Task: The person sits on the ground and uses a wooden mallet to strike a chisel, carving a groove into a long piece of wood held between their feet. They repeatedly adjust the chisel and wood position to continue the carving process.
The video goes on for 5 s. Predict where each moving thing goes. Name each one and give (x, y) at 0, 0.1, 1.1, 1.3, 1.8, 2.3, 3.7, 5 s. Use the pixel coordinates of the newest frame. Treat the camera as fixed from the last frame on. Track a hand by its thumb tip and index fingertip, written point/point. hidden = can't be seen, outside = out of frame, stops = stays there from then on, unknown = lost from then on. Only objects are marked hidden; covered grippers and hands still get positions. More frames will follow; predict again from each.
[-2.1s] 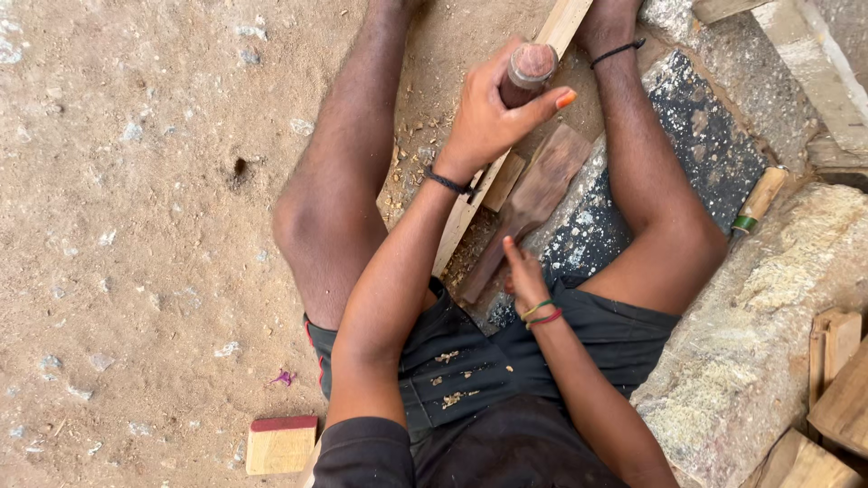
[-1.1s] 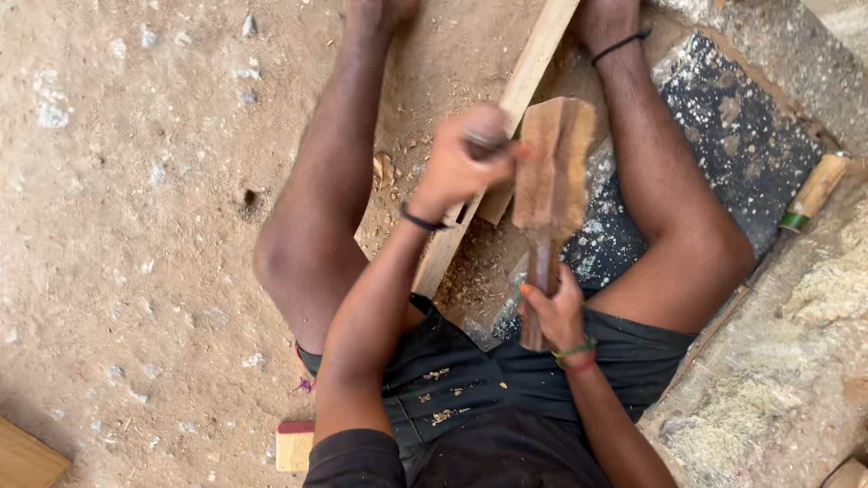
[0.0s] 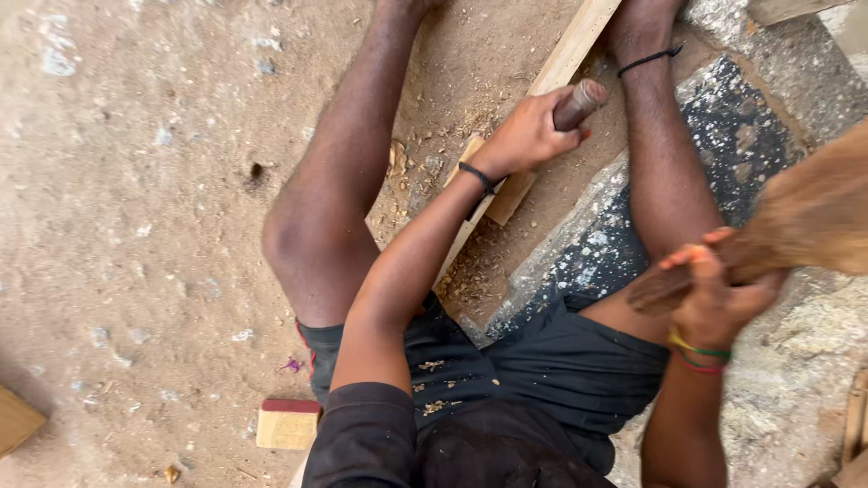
wooden mallet: (780, 233) (816, 258) (784, 123) (812, 226) (715, 130) (808, 217) (777, 282) (700, 335)
chisel with dark brown handle: (560, 119) (572, 103) (587, 103) (571, 90) (582, 97) (576, 96) (538, 156) (617, 270)
left hand: (591, 134)/(587, 107) (596, 124)/(586, 94) (603, 125)/(591, 108) (595, 120)/(584, 107) (605, 113)/(590, 102) (597, 121)/(580, 113) (536, 163)/(538, 156) (615, 242)/(602, 229)
right hand: (709, 245)/(751, 226) (788, 243)/(809, 231) (729, 161)/(741, 158) (726, 176)/(744, 163) (707, 215)/(733, 189) (689, 174)/(718, 151) (709, 318)/(714, 321) (635, 300)/(718, 276)

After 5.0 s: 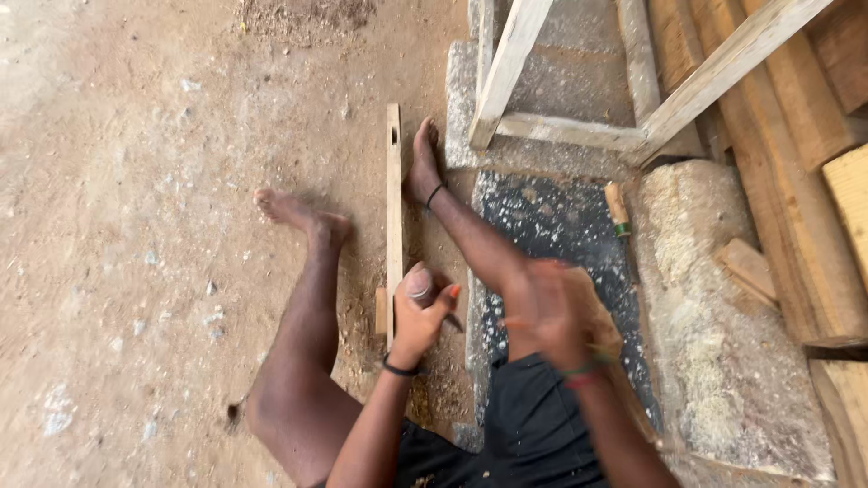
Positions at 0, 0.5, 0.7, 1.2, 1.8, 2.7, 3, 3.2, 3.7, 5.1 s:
chisel with dark brown handle: (426, 294) (536, 275) (611, 267) (593, 274) (596, 272) (596, 272) (596, 272) (596, 272) (596, 272) hidden
chisel with light wooden handle and green band: (621, 224) (621, 224) (621, 224) (621, 224) (625, 217) (550, 197) (424, 225) (382, 237) (406, 252) (430, 264)
left hand: (456, 289)/(446, 287) (429, 290)/(405, 273) (391, 315)/(359, 311) (368, 320)/(354, 329) (390, 311)/(372, 314) (420, 244)/(399, 197) (443, 229)/(426, 203) (412, 238)/(407, 222) (451, 269)/(436, 239) (465, 273)/(463, 253)
right hand: (507, 319)/(536, 272) (535, 314)/(540, 301) (614, 306)/(624, 313) (589, 307)/(600, 319) (602, 231)/(623, 240) (525, 217)/(542, 221) (429, 248)/(438, 236) (447, 292)/(459, 274) (637, 360)/(643, 359) (606, 358)/(620, 347)

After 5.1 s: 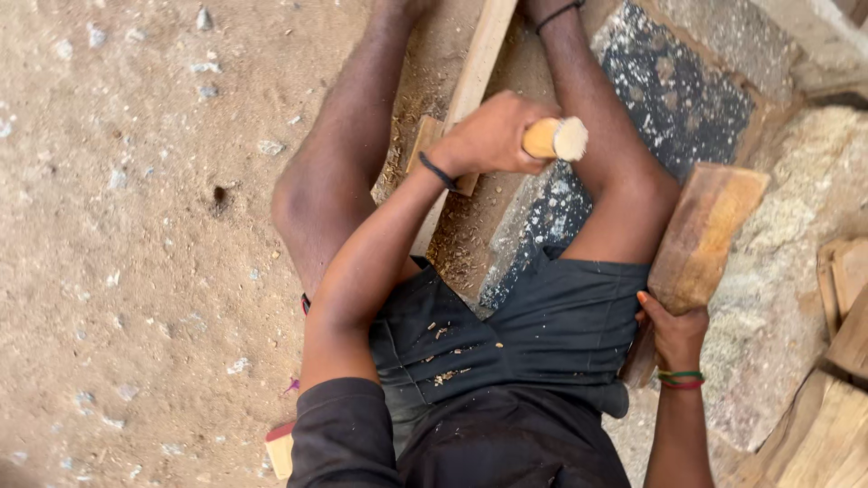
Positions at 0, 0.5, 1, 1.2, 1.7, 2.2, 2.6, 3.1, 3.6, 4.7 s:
wooden mallet: (692, 260) (688, 265) (697, 258) (702, 257) (701, 251) stops
chisel with light wooden handle and green band: (526, 141) (527, 121) (535, 133) (533, 132) (533, 143) (533, 155) (525, 148) (535, 142) (514, 110) (529, 130)
left hand: (553, 163)/(562, 137) (550, 149)/(560, 115) (562, 151)/(576, 114) (558, 153)/(571, 117) (562, 163)/(571, 128) (561, 171)/(564, 143) (552, 168)/(560, 135) (562, 160)/(573, 126) (544, 133)/(562, 96) (555, 150)/(562, 122)
right hand: (641, 293)/(658, 286) (641, 298)/(667, 286) (648, 294)/(677, 282) (649, 293)/(681, 280) (653, 287)/(687, 274) (654, 291)/(688, 279) (655, 290)/(692, 277) stops

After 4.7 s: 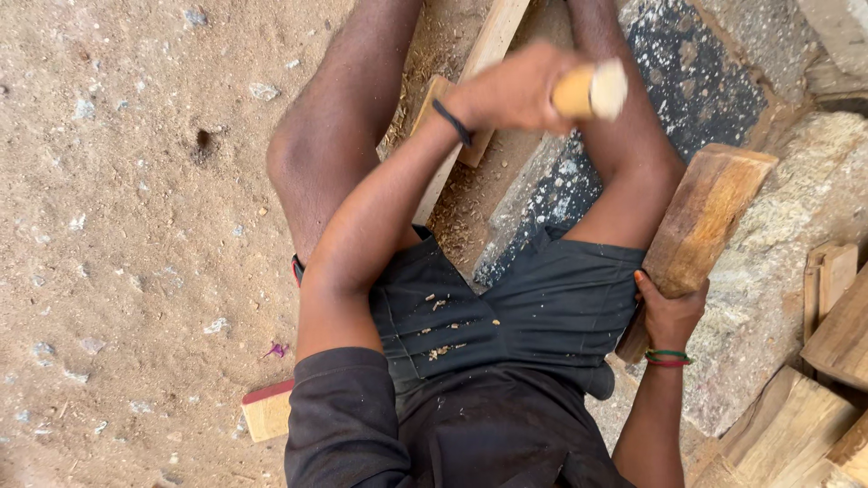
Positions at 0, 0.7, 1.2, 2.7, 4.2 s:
wooden mallet: (698, 239) (698, 235) (695, 235) (785, 221) (743, 151)
chisel with light wooden handle and green band: (548, 99) (553, 106) (550, 112) (545, 112) (514, 100)
left hand: (574, 124)/(585, 93) (583, 128)/(601, 90) (576, 137)/(598, 94) (571, 136)/(593, 99) (543, 132)/(558, 87)
right hand: (639, 273)/(679, 264) (641, 270)/(681, 262) (638, 270)/(678, 266) (702, 231)/(780, 208) (624, 215)/(684, 190)

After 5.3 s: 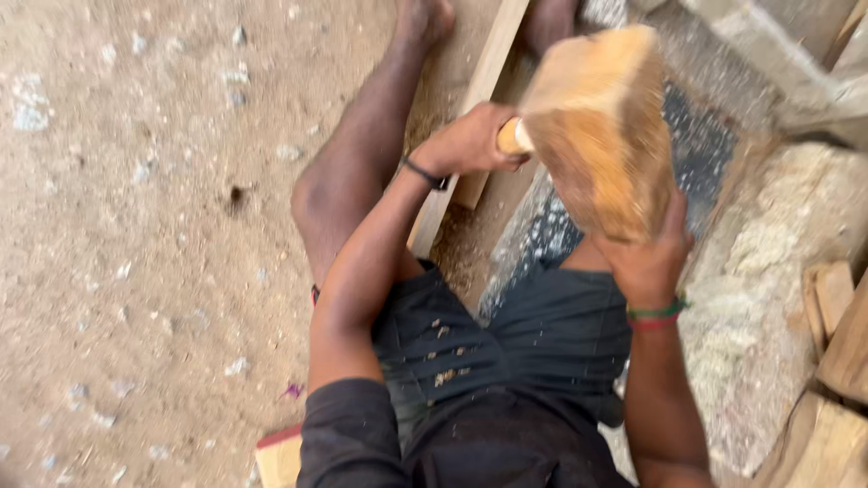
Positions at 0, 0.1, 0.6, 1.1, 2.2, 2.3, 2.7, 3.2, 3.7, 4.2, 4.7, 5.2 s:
wooden mallet: (608, 156) (688, 142) (580, 148) (683, 200) (639, 191) (638, 191) (634, 191) (671, 188) (768, 253) (690, 177) (588, 165) (808, 271)
chisel with light wooden handle and green band: (495, 141) (492, 145) (490, 147) (474, 125) (517, 156) (518, 155) (515, 162) (518, 138) (521, 142) (510, 152) (506, 154) (500, 150)
left hand: (525, 168)/(524, 145) (524, 165)/(526, 134) (519, 175)/(536, 114) (506, 147)/(499, 127) (543, 173)/(549, 147) (543, 174)/(551, 146) (539, 184)/(546, 158) (545, 157)/(559, 124) (541, 162)/(555, 130) (536, 171)/(549, 137) (527, 177)/(536, 145) (525, 168)/(540, 136)
right hand: (593, 219)/(656, 172) (611, 214)/(686, 184) (592, 217)/(654, 170) (615, 261)/(658, 237) (600, 250)/(615, 242) (599, 248)/(617, 235) (597, 248)/(625, 226) (607, 252)/(651, 228) (670, 241)/(728, 230) (606, 235)/(668, 206) (582, 234)/(643, 195) (753, 245)/(811, 238)

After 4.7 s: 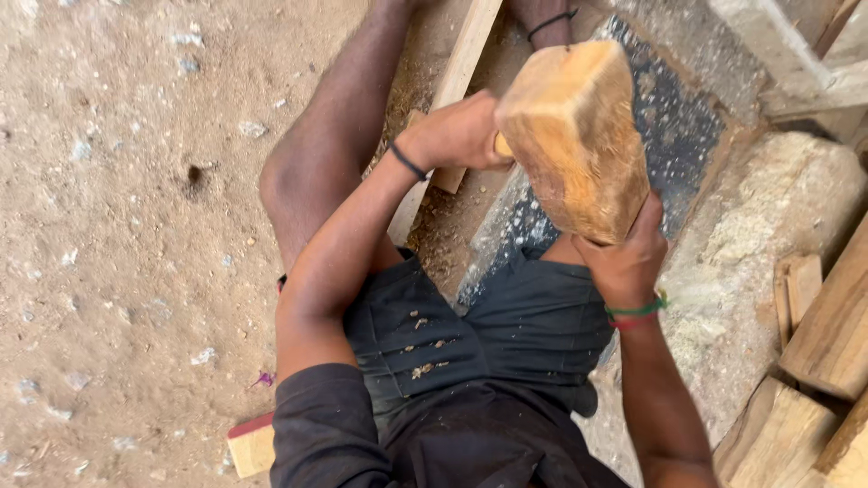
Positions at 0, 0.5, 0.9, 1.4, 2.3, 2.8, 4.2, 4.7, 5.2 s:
wooden mallet: (580, 156) (798, 269) (797, 266) (623, 139) (754, 195) (611, 127) (596, 209) stops
chisel with light wooden handle and green band: (496, 144) (490, 140) (494, 134) (478, 132) (478, 119) (462, 127) (471, 133) (492, 143) (491, 137)
left hand: (518, 168)/(528, 135) (516, 159)/(532, 125) (518, 156)/(535, 123) (506, 160)/(517, 127) (501, 148)/(508, 116) (484, 149)/(487, 123) (505, 153)/(506, 125) (525, 160)/(529, 128) (522, 156)/(526, 125)
right hand: (573, 228)/(635, 188) (746, 242)/(803, 235) (776, 238)/(807, 239) (588, 219)/(654, 186) (637, 203)/(669, 191) (568, 209)/(640, 172) (575, 260)/(597, 242) stops

